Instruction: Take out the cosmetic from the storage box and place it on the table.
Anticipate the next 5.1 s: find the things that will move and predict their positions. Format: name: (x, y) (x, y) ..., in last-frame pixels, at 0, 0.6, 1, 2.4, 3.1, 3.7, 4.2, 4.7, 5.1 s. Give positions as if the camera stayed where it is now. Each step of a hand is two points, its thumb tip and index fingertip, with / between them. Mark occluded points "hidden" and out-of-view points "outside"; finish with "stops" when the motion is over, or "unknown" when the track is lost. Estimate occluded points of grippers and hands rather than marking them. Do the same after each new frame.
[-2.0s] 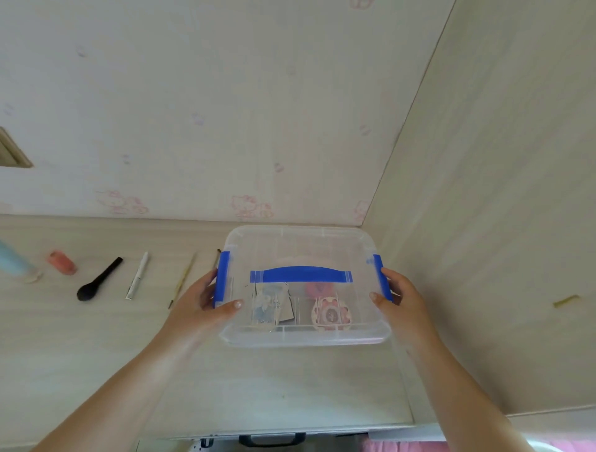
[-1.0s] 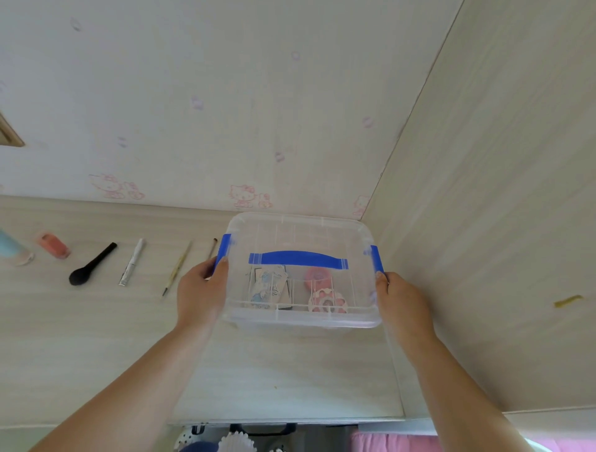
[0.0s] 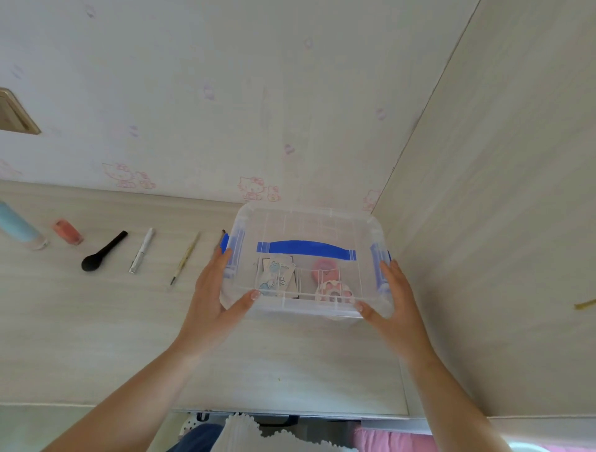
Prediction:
clear lid with blue handle: (307, 256) (312, 206) (308, 186) (305, 208) stops
ornate cream and blue oblong case: (275, 276) (275, 276) (275, 276) (275, 276) (274, 287) (277, 284) (282, 263) (211, 215) (58, 272)
round pink and white cake-shaped compact: (333, 294) (333, 294) (333, 294) (333, 294) (334, 298) (331, 299) (329, 275) (295, 219) (140, 232)
left hand: (258, 294)/(236, 245) (239, 197)/(224, 177) (247, 162)/(242, 156) (267, 177)/(269, 166) (291, 280)/(280, 252) (291, 286)/(271, 256) (282, 265)/(279, 239) (220, 207)/(210, 192) (67, 265)/(69, 250)
right hand: (355, 302)/(380, 257) (368, 223)/(411, 190) (373, 159)/(400, 163) (355, 169)/(358, 161) (333, 281)/(341, 281) (322, 298)/(335, 286) (323, 268)/(329, 259) (289, 212)/(300, 207) (139, 223)/(152, 213)

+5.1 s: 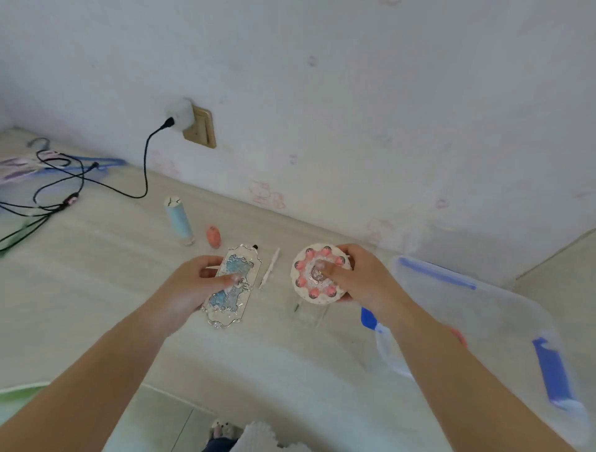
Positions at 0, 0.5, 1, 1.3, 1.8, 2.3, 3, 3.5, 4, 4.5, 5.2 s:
ornate cream and blue oblong case: (231, 286) (155, 296) (165, 280) (165, 274) (168, 275) (161, 276) stops
round pink and white cake-shaped compact: (320, 273) (214, 302) (202, 288) (198, 288) stops
cream palette with black border: (401, 343) (401, 343) (401, 343) (401, 343) (401, 343) (401, 343) (401, 343) (396, 338) (393, 340) (404, 337) (423, 294)
small round pink blush pot: (458, 336) (458, 336) (458, 336) (458, 336) (458, 336) (458, 336) (458, 336) (445, 340) (433, 339) (432, 342) (472, 293)
left hand: (243, 283)/(238, 266) (161, 293)/(158, 285) (167, 276)/(167, 267) (172, 282)/(169, 266) (170, 281)/(163, 265) (214, 253)/(215, 234) (450, 318)/(447, 287) (428, 332)/(376, 294) (418, 338)/(377, 309) (415, 332)/(393, 310) (428, 282)/(415, 270)
right hand: (316, 261)/(324, 252) (218, 301)/(229, 298) (207, 289)/(219, 288) (206, 290)/(216, 289) (211, 290)/(218, 286) (239, 254)/(246, 244) (483, 308)/(490, 299) (464, 348)/(475, 357) (445, 344)/(451, 339) (447, 346)/(453, 340) (477, 291)/(473, 286)

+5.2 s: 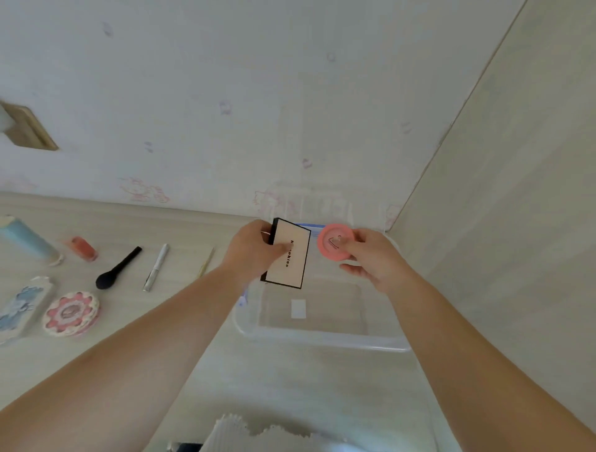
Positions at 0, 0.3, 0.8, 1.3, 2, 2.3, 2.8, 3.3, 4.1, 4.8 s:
clear lid with blue handle: (315, 212) (315, 212) (315, 212) (315, 212) (315, 212) (315, 212) (315, 212) (315, 212) (320, 226) (327, 194)
cream palette with black border: (288, 253) (199, 237) (95, 300) (122, 330) (132, 325) (132, 326) (127, 332) stops
small round pink blush pot: (335, 241) (270, 229) (154, 280) (178, 333) stops
left hand: (289, 241)/(279, 232) (195, 228)/(193, 223) (98, 287)/(95, 282) (124, 319)/(120, 316) (143, 333)/(130, 299) (145, 334)/(124, 302) (139, 298)/(125, 273) (213, 221)/(215, 214) (276, 202)/(255, 197) (274, 173)/(261, 172)
right hand: (334, 239)/(333, 235) (271, 229)/(267, 224) (153, 282)/(157, 270) (181, 336)/(188, 327) (181, 332)/(194, 321) (181, 333)/(196, 322) (157, 298)/(176, 287) (259, 213)/(259, 207) (373, 210)/(393, 208) (385, 188)/(415, 184)

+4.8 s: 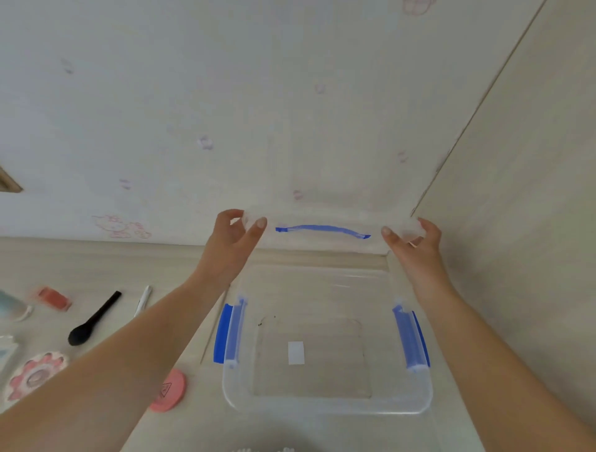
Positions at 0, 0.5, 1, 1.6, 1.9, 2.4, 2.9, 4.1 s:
clear lid with blue handle: (322, 230) (325, 323) (323, 348) (324, 337) (325, 329) (325, 332) (325, 333) hidden
left hand: (263, 216)/(249, 211) (250, 380)/(238, 320) (263, 433)/(250, 386) (254, 360)/(248, 324) (243, 333)/(252, 331) (245, 330)/(251, 328) (246, 329)/(253, 317) unknown
right hand: (385, 225)/(415, 216) (427, 321)/(425, 314) (404, 357)/(406, 346) (405, 343)/(409, 319) (400, 344)/(404, 340) (411, 340)/(423, 325) (409, 340)/(418, 327) unknown

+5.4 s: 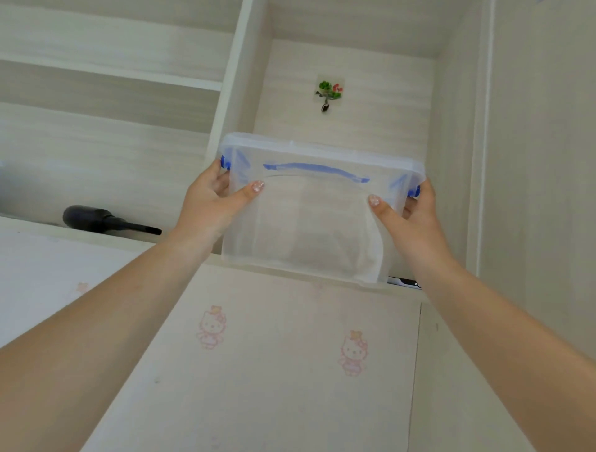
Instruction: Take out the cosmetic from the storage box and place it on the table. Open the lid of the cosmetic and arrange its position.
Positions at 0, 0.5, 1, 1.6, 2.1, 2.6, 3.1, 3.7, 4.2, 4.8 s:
clear storage box with blue latches: (312, 216) (299, 220) (290, 221) (293, 225) hidden hidden hidden hidden hidden hidden
clear lid with blue handle: (321, 158) (302, 176) (294, 179) (297, 187) hidden hidden hidden hidden hidden hidden
left hand: (262, 182)/(250, 158) (245, 201)/(240, 207) (240, 203)/(237, 210) (218, 274)/(205, 254) outside outside outside outside outside outside
right hand: (371, 195)/(413, 171) (342, 219)/(356, 201) (331, 219)/(342, 204) (306, 283)/(323, 253) outside/(170, 448) outside outside outside outside outside

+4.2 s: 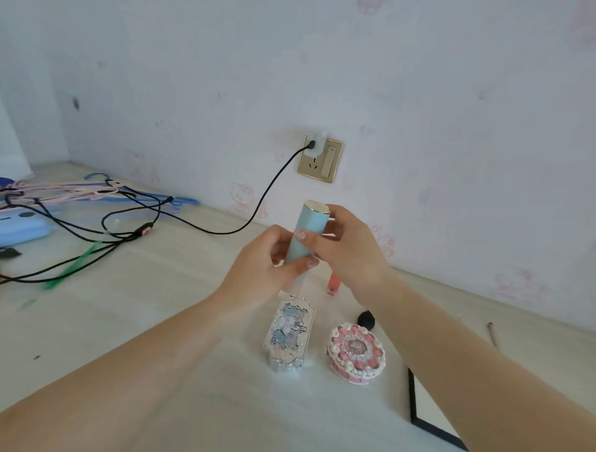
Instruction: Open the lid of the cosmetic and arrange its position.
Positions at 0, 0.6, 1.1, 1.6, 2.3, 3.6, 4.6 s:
light blue pump bottle: (297, 255) (260, 249) (271, 234) stops
light blue bottle cap: (313, 218) (323, 200) (297, 257) (296, 260) (299, 253) stops
coral lip gloss tube: (333, 284) (333, 284) (333, 284) (333, 284) (332, 281) (328, 276) (306, 275)
coral lip gloss cap with applicator: (340, 269) (340, 269) hidden hidden (338, 265) (352, 277) (363, 270)
left hand: (319, 260)/(303, 247) (275, 251)/(264, 241) (281, 234)/(273, 225) (285, 236)/(277, 226) (297, 265)/(293, 249) (337, 280)/(339, 275) (310, 282)/(313, 274)
right hand: (294, 228)/(305, 207) (316, 206)/(320, 189) (298, 258)/(293, 239) (291, 263)/(293, 239) (333, 266)/(331, 259) (340, 267)/(342, 254) (353, 273)/(350, 263)

